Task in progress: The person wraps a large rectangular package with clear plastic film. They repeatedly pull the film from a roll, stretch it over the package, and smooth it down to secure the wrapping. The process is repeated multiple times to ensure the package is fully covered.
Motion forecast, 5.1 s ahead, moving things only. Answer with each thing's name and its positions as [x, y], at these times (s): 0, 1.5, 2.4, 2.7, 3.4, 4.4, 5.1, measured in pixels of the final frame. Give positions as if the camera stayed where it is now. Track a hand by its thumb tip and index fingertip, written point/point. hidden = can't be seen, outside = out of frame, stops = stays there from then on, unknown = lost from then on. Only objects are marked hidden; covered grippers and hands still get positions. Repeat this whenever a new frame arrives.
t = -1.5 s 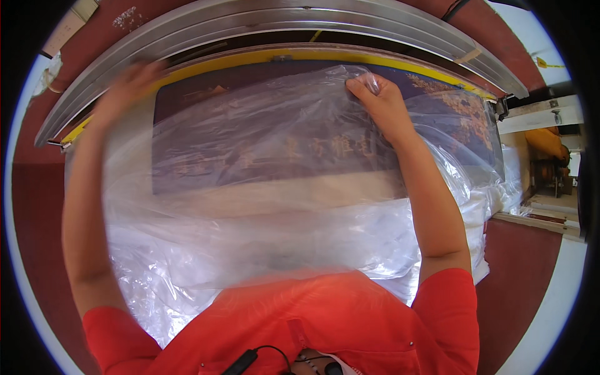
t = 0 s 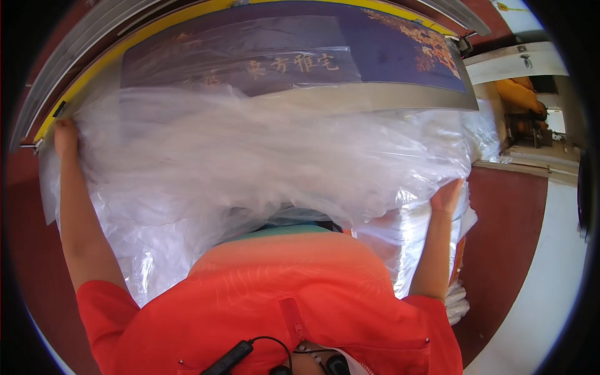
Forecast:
clear plastic film sheet: [262, 159] [267, 114] [244, 118] [237, 151] [191, 121] [224, 104] [192, 171]
left hand: [65, 119]/[63, 123] [70, 140]/[69, 144] [68, 153]/[67, 158] [67, 166]/[67, 172] [31, 184]/[35, 178] [72, 95]/[74, 98] [56, 201]/[52, 201]
right hand: [443, 170]/[441, 157] [471, 142]/[470, 131] [448, 31]/outside [350, 51]/[357, 27] [345, 18]/[350, 25] [379, 4]/[373, 10] [239, 44]/[251, 51]

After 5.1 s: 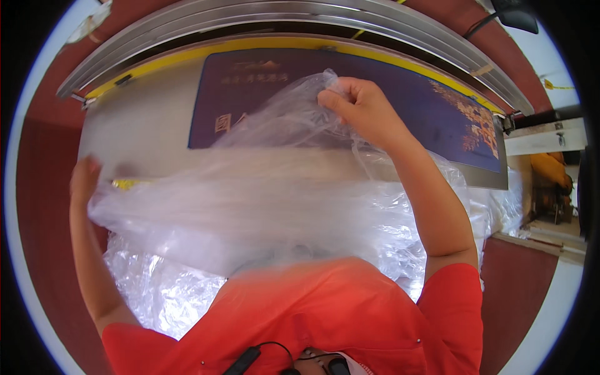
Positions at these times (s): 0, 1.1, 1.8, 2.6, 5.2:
clear plastic film sheet: [253, 192] [219, 238] [334, 172] [342, 180] [318, 164]
left hand: [99, 165]/[94, 163] [36, 155]/[39, 156] [108, 131]/[107, 124] [107, 112]/[105, 116] [108, 117]/[105, 123]
right hand: [330, 98]/[337, 106] [366, 221]/[364, 213] [492, 179]/[502, 170] [502, 142]/[510, 138] unknown

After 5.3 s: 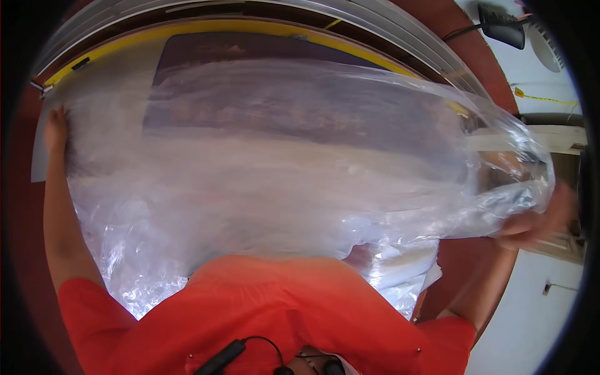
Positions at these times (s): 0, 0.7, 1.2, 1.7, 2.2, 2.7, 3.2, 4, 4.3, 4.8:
clear plastic film sheet: [291, 164] [266, 159] [258, 150] [259, 123] [254, 129] [234, 142] [297, 170] [232, 151] [223, 152] [208, 146]
left hand: [60, 108]/[57, 115] [51, 123]/[51, 126] [19, 147]/[26, 143] [94, 47]/[88, 59] [78, 61]/[83, 67] [42, 100]/[44, 103] [327, 106]/[313, 105] [68, 122]/[64, 131] [57, 140]/[57, 145] [30, 139]/[37, 132]
right hand: [552, 186]/[565, 181] [375, 119]/[387, 96] [398, 85]/[397, 90] [420, 75]/[422, 85] [430, 80]/[424, 84] [352, 68]/[350, 73] [380, 89]/[388, 95] [362, 106]/[377, 88] [346, 93]/[367, 77] [376, 69]/[385, 75]

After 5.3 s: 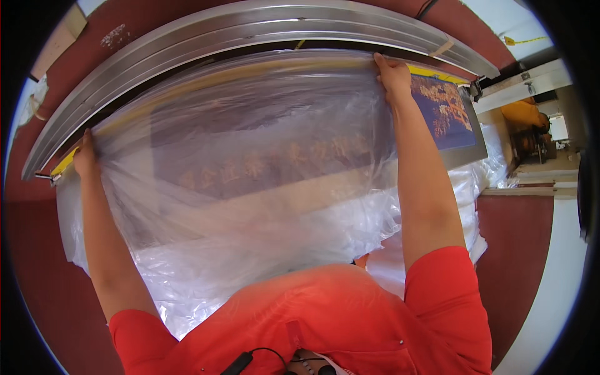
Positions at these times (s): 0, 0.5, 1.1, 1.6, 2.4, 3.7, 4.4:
clear plastic film sheet: [244, 169] [240, 167] [223, 195] [244, 193] [145, 289] hidden hidden
clear plastic film sheet: hidden hidden hidden hidden [431, 211] [402, 183] [229, 184]
left hand: [87, 131]/[88, 142] [73, 150]/[82, 143] [206, 272]/[207, 262] [162, 270]/[162, 262] [160, 334]/[159, 334] [167, 232]/[156, 217] [40, 236]/[31, 229]
right hand: [376, 59]/[380, 68] [388, 55]/[385, 62] [416, 42]/[413, 49] [427, 206]/[422, 207] [418, 206]/[417, 203] [480, 124]/[481, 112] [432, 110]/[440, 97]

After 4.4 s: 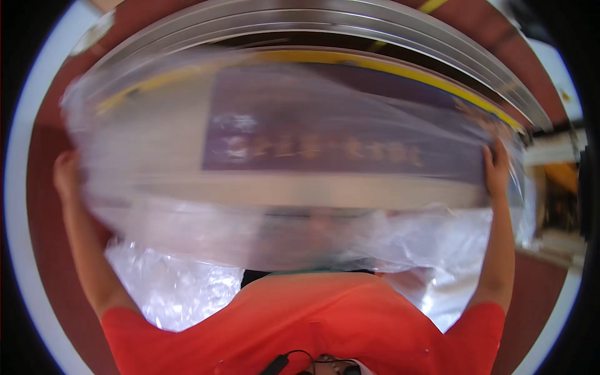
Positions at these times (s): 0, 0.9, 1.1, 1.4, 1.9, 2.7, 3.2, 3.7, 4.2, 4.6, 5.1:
clear plastic film sheet: [281, 159] [268, 173] [306, 153] [369, 177] [375, 191] [356, 189] [336, 193] hidden hidden hidden hidden
clear plastic film sheet: hidden hidden hidden hidden hidden [440, 304] [461, 316] [190, 186] [207, 183] [213, 167] [259, 188]
left hand: [70, 160]/[62, 151] [133, 134]/[122, 128] [138, 119]/[131, 108] [125, 123]/[122, 110] [254, 153]/[265, 120] [283, 93]/[292, 67] [363, 321]/[376, 307] [64, 182]/[69, 175] [122, 135]/[120, 130] [124, 117]/[118, 122] [113, 137]/[109, 139]
right hand: [486, 147]/[497, 137] [501, 160]/[507, 149] [507, 159]/[511, 150] [518, 158]/[528, 154] [451, 315]/[453, 319] [441, 309]/[440, 314] [567, 238]/[561, 229] [366, 69]/[373, 82] [360, 105]/[373, 111] [362, 109]/[374, 116] [411, 221]/[408, 219]

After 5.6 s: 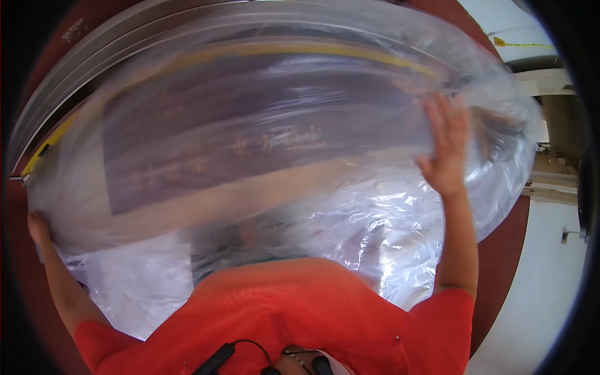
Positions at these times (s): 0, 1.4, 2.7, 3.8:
clear plastic film sheet: [281, 141] [269, 212] [241, 145] [266, 156]
left hand: [34, 209]/[33, 213] [35, 227]/[34, 227] [37, 148]/[41, 152] [120, 84]/[119, 80]
right hand: [438, 148]/[455, 121] [384, 165]/[394, 145] [414, 62]/[411, 70] [352, 70]/[348, 69]

